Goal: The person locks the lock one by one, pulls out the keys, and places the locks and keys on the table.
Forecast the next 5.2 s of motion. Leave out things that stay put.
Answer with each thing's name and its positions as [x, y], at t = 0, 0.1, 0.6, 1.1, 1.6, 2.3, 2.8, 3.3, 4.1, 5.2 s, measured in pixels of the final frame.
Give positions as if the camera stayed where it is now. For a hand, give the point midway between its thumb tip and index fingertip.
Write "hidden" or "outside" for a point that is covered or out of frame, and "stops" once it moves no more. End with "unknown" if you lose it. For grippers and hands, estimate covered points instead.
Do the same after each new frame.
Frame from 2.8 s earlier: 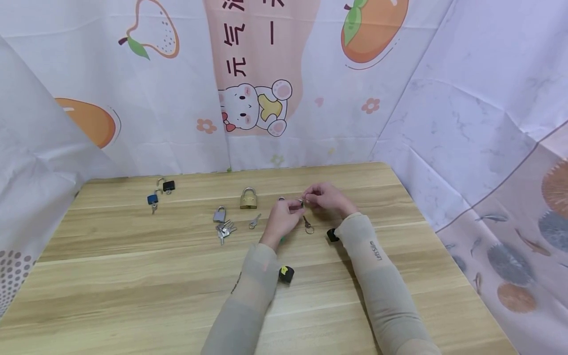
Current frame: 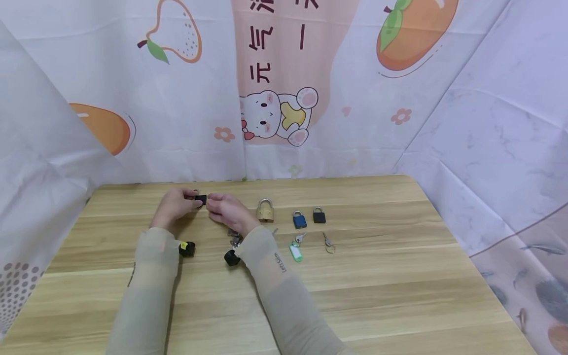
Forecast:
small black padlock: [201, 199] [202, 199] [214, 197] [249, 204] [251, 204] [251, 203] [250, 202] [253, 201] [248, 190] [252, 193]
small silver key: hidden hidden hidden hidden [249, 215] [249, 214] [248, 213] [252, 212] [246, 202] [249, 219]
left hand: [201, 198] [204, 200] [217, 197] [253, 205] [255, 205] [255, 203] [255, 200] [258, 205] [254, 200] [254, 220]
right hand: [210, 199] [211, 200] [222, 199] [256, 187] [257, 186] [254, 187] [253, 189] [256, 185] stops

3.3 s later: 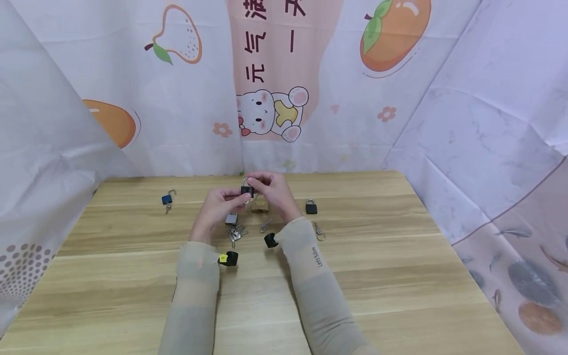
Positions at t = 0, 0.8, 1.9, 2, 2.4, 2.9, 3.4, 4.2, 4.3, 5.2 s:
small black padlock: [248, 190] [243, 181] [248, 184] [247, 185] [245, 189] [243, 189] [238, 195] stops
left hand: [253, 195] [249, 191] [249, 210] [249, 211] [248, 214] [244, 194] [235, 201] [222, 194] [207, 189] [172, 200]
right hand: [251, 177] [249, 174] [252, 176] [251, 178] [248, 183] [247, 183] [247, 190] [242, 184] [239, 181] [185, 201]

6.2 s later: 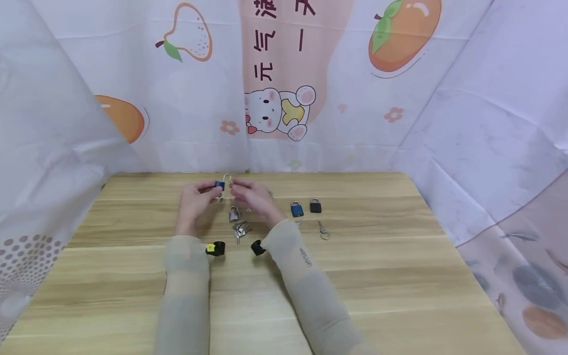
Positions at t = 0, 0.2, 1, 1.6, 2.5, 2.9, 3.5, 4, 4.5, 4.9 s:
small blue padlock: [220, 184] [246, 180] [285, 181] [289, 180] [285, 181] [288, 181] [283, 174] [296, 165] [293, 171] [292, 174]
small silver key with ring: [219, 196] [231, 196] [281, 194] [286, 194] [282, 193] [284, 192] [280, 189] [283, 196] [285, 209] [284, 209]
left hand: [222, 186] [249, 181] [286, 182] [292, 183] [288, 184] [292, 186] [286, 183] [291, 187] [291, 208] [289, 208]
right hand: [234, 183] [261, 175] [289, 171] [294, 168] [288, 174] [292, 171] [287, 171] [301, 159] [298, 166] [298, 169]

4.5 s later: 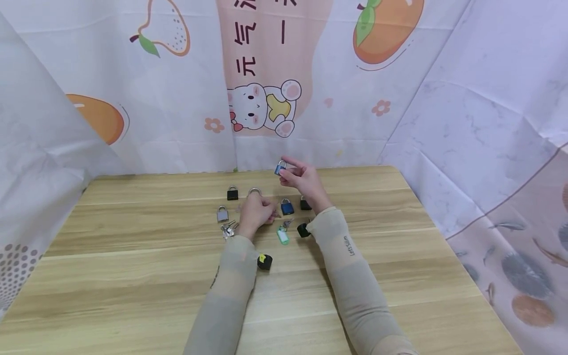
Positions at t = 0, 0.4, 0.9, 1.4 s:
small blue padlock: [280, 169] [280, 172] [278, 178] [277, 180]
left hand: [280, 206] [278, 206] [274, 193] [279, 187]
right hand: [286, 164] [286, 167] [283, 173] [283, 179]

